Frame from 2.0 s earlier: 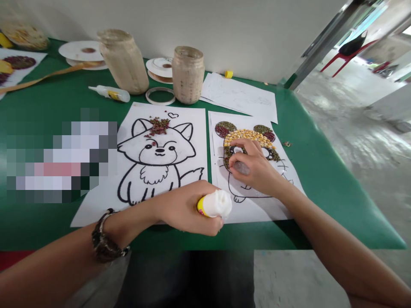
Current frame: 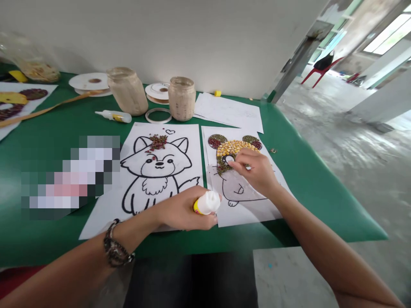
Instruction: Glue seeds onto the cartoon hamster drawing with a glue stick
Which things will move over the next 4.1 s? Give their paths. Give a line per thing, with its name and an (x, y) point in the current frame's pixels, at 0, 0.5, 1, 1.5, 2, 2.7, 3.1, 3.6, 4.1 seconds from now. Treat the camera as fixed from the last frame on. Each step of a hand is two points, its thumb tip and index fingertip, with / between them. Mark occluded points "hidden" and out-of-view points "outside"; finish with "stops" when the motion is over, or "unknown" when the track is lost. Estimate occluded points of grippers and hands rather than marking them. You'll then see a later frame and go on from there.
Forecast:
yellow and white glue stick: (206, 204) (206, 202) (203, 198) (201, 191) (200, 191) (200, 190) (201, 191) stops
left hand: (216, 225)/(201, 216) (220, 225)/(207, 215) (223, 219)/(206, 213) (222, 210)/(204, 208) (221, 211)/(205, 208) (222, 210)/(204, 208) (224, 208)/(205, 206) stops
right hand: (229, 162)/(242, 172) (272, 134)/(276, 148) (279, 132)/(286, 142) (286, 130)/(289, 138) (275, 170)/(274, 162) (284, 152)/(277, 154) (280, 149)/(270, 153) (269, 148)/(264, 144) (267, 145)/(261, 145)

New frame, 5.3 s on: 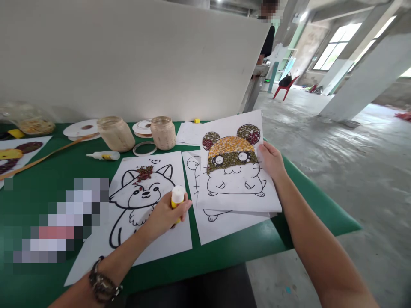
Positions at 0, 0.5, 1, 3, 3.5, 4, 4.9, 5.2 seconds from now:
yellow and white glue stick: (177, 199) (158, 168) (162, 152) stops
hamster drawing with glued seeds: (233, 166) (241, 169) (247, 170) (235, 143) (227, 136) (227, 129) (227, 120) (227, 120)
left hand: (194, 201)/(186, 206) (163, 169)/(162, 165) (167, 149)/(163, 144) unknown
right hand: (257, 145)/(251, 144) (257, 146)/(252, 147) (261, 145)/(256, 147) (258, 127)/(251, 126) (251, 120)/(245, 120) (253, 114)/(246, 114) (256, 108)/(250, 108) (255, 109)/(250, 107)

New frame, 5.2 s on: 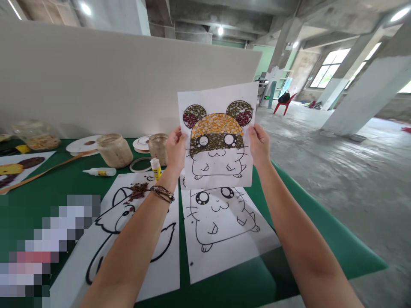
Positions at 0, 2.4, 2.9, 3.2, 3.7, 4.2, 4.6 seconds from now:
hamster drawing with glued seeds: (217, 142) hidden (256, 209) (252, 210) (245, 212) stops
left hand: (184, 135)/(184, 126) (204, 201)/(204, 203) (219, 217)/(219, 218) (221, 218)/(217, 222) (193, 208)/(190, 210) (178, 225)/(181, 229) (160, 223)/(165, 215)

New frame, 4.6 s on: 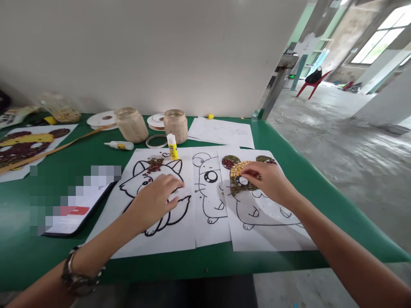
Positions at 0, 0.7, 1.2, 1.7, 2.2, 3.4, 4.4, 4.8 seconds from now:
yellow and white glue stick: (173, 147) (180, 151) (204, 196) (202, 205) (203, 202) (203, 201) (205, 202) (202, 196)
small green seed: hidden hidden (221, 177) (206, 192) (208, 193) (210, 197) (216, 199) (240, 174)
left hand: (178, 193)/(182, 188) (189, 148)/(186, 150) (216, 204)/(211, 205) (214, 212)/(208, 215) (213, 206)/(210, 206) (206, 206)/(205, 202) (206, 206)/(204, 206) (207, 199)/(202, 205)
right hand: (242, 174)/(239, 178) (233, 167)/(232, 167) (223, 176)/(220, 178) (217, 195)/(200, 195) (212, 200)/(201, 193) (213, 204)/(207, 195) (219, 201)/(215, 200) (240, 173)/(240, 173)

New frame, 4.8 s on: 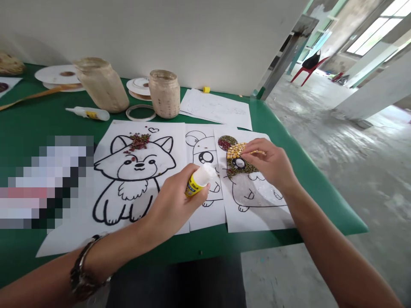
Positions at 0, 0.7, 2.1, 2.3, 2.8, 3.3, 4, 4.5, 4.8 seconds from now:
yellow and white glue stick: (200, 180) (199, 180) (164, 154) (165, 152) (172, 157) (180, 165) (197, 189) stops
small green seed: (241, 156) (228, 165) hidden hidden hidden hidden hidden hidden hidden
small green seed: (200, 252) (200, 252) (200, 252) (200, 252) (201, 244) (201, 235) (204, 178) (206, 181) (206, 181)
left hand: (206, 183)/(200, 190) (206, 182)/(201, 188) (180, 159)/(177, 162) (180, 157)/(176, 161) (186, 163)/(181, 168) (191, 169)/(186, 173) (206, 196)/(203, 197) (206, 195)/(203, 197) (202, 191)/(201, 194)
right hand: (242, 155)/(242, 155) (230, 164)/(228, 167) (235, 166)/(242, 170) (222, 172)/(228, 182) (199, 273)/(193, 265) (204, 238)/(200, 242) (218, 182)/(200, 182) (210, 194)/(199, 186) (214, 191)/(201, 186)

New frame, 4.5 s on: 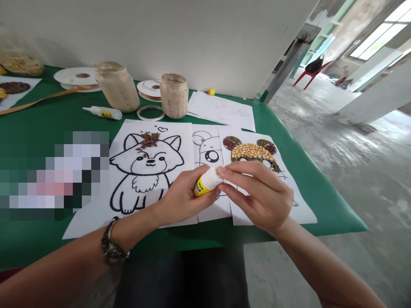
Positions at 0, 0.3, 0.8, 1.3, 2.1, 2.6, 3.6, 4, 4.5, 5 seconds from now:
yellow and white glue stick: (208, 181) (208, 179) (207, 174) (204, 172) (205, 173) (205, 173) (206, 173) (221, 206) (219, 204) (212, 187)
small green seed: (219, 173) (219, 173) (223, 186) (246, 158) (233, 165) hidden hidden hidden hidden hidden
left hand: (216, 187)/(215, 188) (213, 184)/(212, 186) (211, 180)/(206, 181) (211, 174)/(204, 179) (211, 176)/(207, 180) (212, 177)/(207, 181) (213, 177)/(208, 182) (216, 210)/(219, 207) (213, 209)/(217, 209) (220, 197)/(210, 198)
right hand: (222, 184)/(214, 176) (225, 182)/(216, 175) (227, 187)/(220, 185) (248, 158)/(242, 158) (234, 165)/(232, 167) (235, 164)/(233, 164) (241, 160)/(239, 159) (228, 154)/(229, 163) (207, 146)/(204, 145) (214, 145)/(209, 147)

